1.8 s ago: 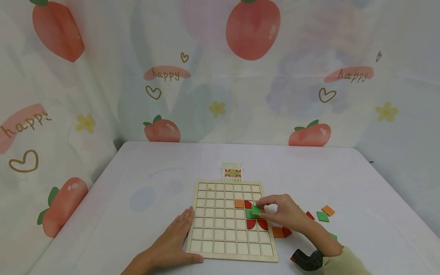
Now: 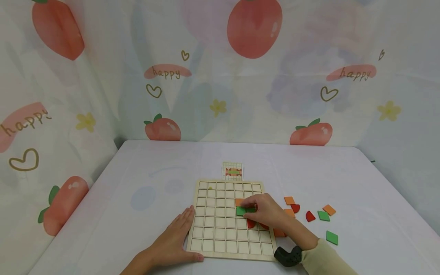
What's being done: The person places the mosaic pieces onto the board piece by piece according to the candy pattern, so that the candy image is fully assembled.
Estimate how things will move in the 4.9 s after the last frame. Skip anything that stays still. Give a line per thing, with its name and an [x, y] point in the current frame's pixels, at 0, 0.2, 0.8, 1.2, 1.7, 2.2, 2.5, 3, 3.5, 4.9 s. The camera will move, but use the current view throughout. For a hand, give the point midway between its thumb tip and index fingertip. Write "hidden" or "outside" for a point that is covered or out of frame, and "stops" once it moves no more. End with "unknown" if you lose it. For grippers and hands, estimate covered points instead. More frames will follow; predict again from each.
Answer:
orange square tile: [289, 200] [289, 200] [289, 200] [289, 200] [289, 200] [289, 200] [289, 200] [289, 200] [289, 199] [276, 199]
right hand: [248, 210] [248, 211] [248, 212] [248, 212] [256, 207] [275, 199] [283, 197] [291, 198] [291, 198] [281, 198]

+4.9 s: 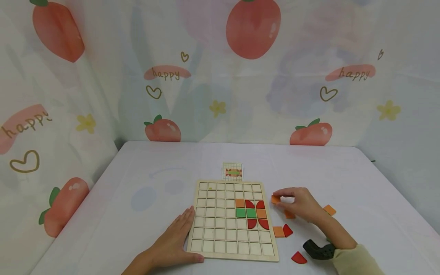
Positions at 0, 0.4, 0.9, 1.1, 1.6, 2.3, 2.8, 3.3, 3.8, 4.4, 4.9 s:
orange square tile: [276, 199] [266, 203] [258, 207] [254, 210] [248, 215] [243, 222] stops
right hand: [281, 198] [271, 202] [262, 207] [259, 209] [253, 214] [249, 221] [247, 223] [248, 223] [248, 223] [254, 219] [268, 214]

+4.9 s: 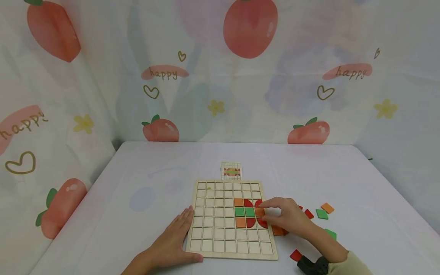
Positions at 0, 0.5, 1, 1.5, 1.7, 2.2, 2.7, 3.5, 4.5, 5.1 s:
orange square tile: [288, 212] [288, 212] [288, 212] [288, 212] [288, 212] [288, 212] [287, 210] [265, 203] [243, 200] [234, 201]
right hand: [267, 212] [279, 209] [289, 208] [294, 210] [294, 211] [294, 211] [293, 210] [272, 203] [250, 199] [241, 200]

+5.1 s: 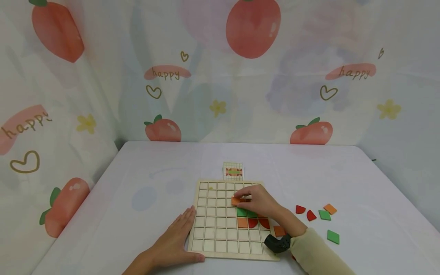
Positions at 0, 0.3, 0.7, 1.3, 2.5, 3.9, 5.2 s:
green square tile: [324, 215] [324, 215] [324, 215] [324, 215] [324, 215] [325, 214] [311, 208]
right hand: [243, 200] [240, 200] [238, 201] [238, 202] [282, 202] [328, 213] [316, 207]

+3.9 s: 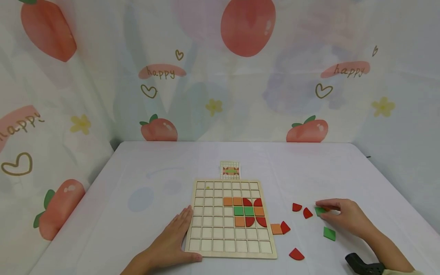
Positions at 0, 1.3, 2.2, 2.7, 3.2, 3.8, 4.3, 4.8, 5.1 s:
green square tile: [321, 211] [307, 205] [268, 196] [254, 199] [242, 202] [231, 208] [228, 210] stops
right hand: [324, 210] [312, 205] [274, 196] [259, 198] [247, 201] [237, 208] stops

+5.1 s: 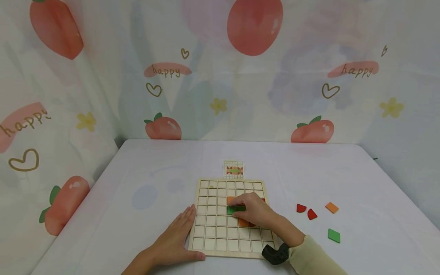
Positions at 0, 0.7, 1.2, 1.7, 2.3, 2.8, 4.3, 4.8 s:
orange square tile: [280, 230] [280, 230] [280, 230] [280, 230] [280, 230] [281, 229] [261, 223] [251, 221]
right hand: [238, 210] [254, 208] [271, 209] [283, 219] [286, 229] [286, 229] [266, 222] [257, 221]

